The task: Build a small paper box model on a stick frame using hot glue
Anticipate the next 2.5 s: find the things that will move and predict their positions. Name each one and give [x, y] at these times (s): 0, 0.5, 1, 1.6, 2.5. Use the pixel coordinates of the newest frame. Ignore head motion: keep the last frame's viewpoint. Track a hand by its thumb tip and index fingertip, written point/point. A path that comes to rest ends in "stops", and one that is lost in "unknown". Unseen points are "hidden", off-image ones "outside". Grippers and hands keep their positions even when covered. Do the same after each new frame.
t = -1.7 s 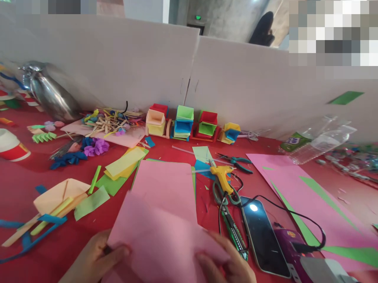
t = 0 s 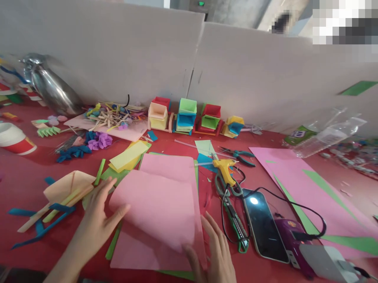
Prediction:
pink paper sheet: [155, 207] [156, 198] [160, 206] [166, 216] [168, 211]
left hand: [127, 205]/[117, 183] [120, 221]/[122, 209] [140, 238]/[154, 218] [148, 235]/[158, 215] [162, 242]/[176, 221]
right hand: [190, 243]/[201, 220] [191, 226]/[196, 202] [188, 218]/[187, 199] [198, 218]/[194, 204] [199, 218]/[194, 204]

